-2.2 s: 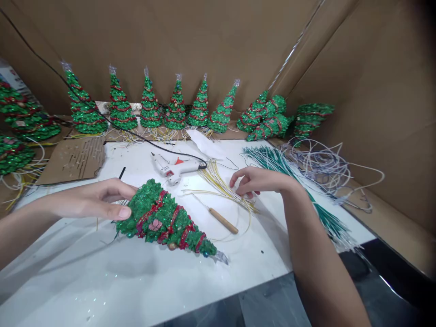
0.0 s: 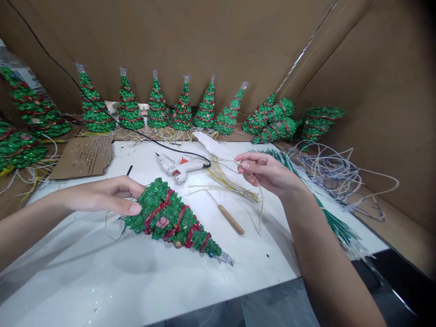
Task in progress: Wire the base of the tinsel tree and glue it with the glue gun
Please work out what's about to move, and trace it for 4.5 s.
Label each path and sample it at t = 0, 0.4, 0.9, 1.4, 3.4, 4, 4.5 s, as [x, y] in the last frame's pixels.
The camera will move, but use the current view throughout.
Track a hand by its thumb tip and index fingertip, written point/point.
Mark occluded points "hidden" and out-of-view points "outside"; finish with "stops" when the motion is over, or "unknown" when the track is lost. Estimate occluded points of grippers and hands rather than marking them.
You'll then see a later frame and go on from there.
green tinsel tree with red garland: [170, 217] [171, 218] [173, 207] [171, 207] [175, 198] [173, 199] [165, 202]
thin pale yellow wire: [256, 181] [205, 185] [196, 197] [201, 186] [199, 184] [178, 200] [173, 205]
left hand: [142, 212]/[147, 221] [154, 202]/[153, 215] [154, 202]/[163, 205] [153, 202]/[163, 205] [160, 189]/[153, 204] [165, 192]/[162, 207] [165, 193]/[165, 205]
right hand: [240, 167]/[234, 162] [209, 179]/[211, 182] [199, 197]/[200, 199] [206, 183]/[205, 186] [205, 182]/[205, 186] [187, 200]/[184, 207] [182, 204]/[187, 215]

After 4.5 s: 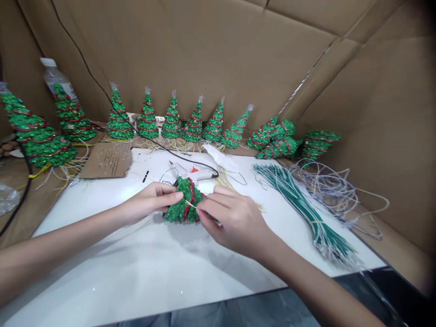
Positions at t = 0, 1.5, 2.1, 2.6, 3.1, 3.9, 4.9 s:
left hand: [186, 195]/[183, 207] [185, 196]/[181, 208] [186, 195]/[176, 209] [186, 198]/[178, 212] [187, 200]/[176, 214] [190, 209]/[181, 218] unknown
right hand: [202, 206]/[203, 216] [196, 203]/[191, 203] [195, 199]/[194, 206] [212, 200]/[209, 210] [211, 206]/[206, 212] [198, 213]/[198, 217] [201, 211]/[196, 215]

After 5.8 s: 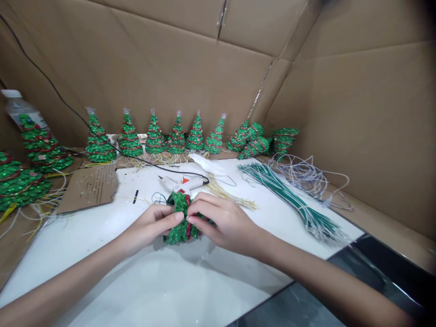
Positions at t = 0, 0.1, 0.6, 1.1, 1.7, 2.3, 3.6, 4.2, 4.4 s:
green tinsel tree with red garland: [181, 220] [181, 219] [181, 220] [181, 220] [182, 219] [181, 220] [191, 218] stops
white glue gun with red trigger: [181, 184] [181, 184] [181, 184] [181, 184] [181, 184] [181, 184] [181, 184] [182, 186] [194, 164]
left hand: [185, 214]/[182, 230] [185, 214]/[181, 231] [184, 215]/[180, 233] [184, 214]/[181, 232] [184, 214]/[180, 231] [184, 213]/[181, 227] [182, 208]/[173, 227] stops
right hand: [191, 217]/[190, 220] [191, 217]/[189, 220] [195, 218]/[191, 226] [192, 219]/[189, 225] [191, 218]/[191, 222] [195, 223]/[189, 227] [204, 191]/[195, 189] [192, 185]/[181, 182] [196, 174]/[194, 170]

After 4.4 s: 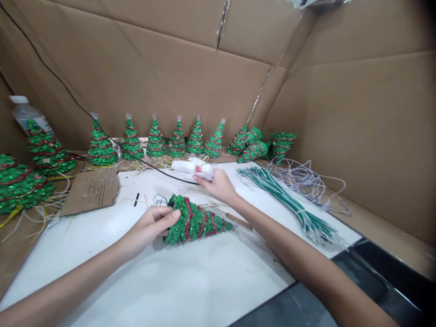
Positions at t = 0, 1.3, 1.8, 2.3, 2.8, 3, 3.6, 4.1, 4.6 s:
white glue gun with red trigger: [193, 168] [229, 207] [228, 206] [229, 206] [229, 206] [230, 207] [229, 208] [228, 206] [227, 205]
right hand: [196, 178]/[194, 174] [221, 197]/[226, 199] [223, 200]/[224, 197] [223, 199]/[224, 197] [221, 200]/[224, 197] [221, 196]/[226, 198] [219, 198]/[223, 200] [220, 203]/[221, 198] [219, 200]/[221, 197]

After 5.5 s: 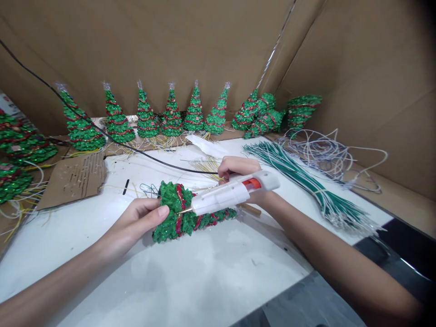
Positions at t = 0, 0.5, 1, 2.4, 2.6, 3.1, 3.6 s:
left hand: [169, 207]/[163, 227] [171, 209]/[167, 228] [171, 209]/[169, 229] [171, 211]/[167, 230] [171, 211]/[172, 228] stops
right hand: [220, 184]/[225, 183] [219, 186]/[225, 185] [216, 186]/[224, 186] [209, 191]/[221, 188] stops

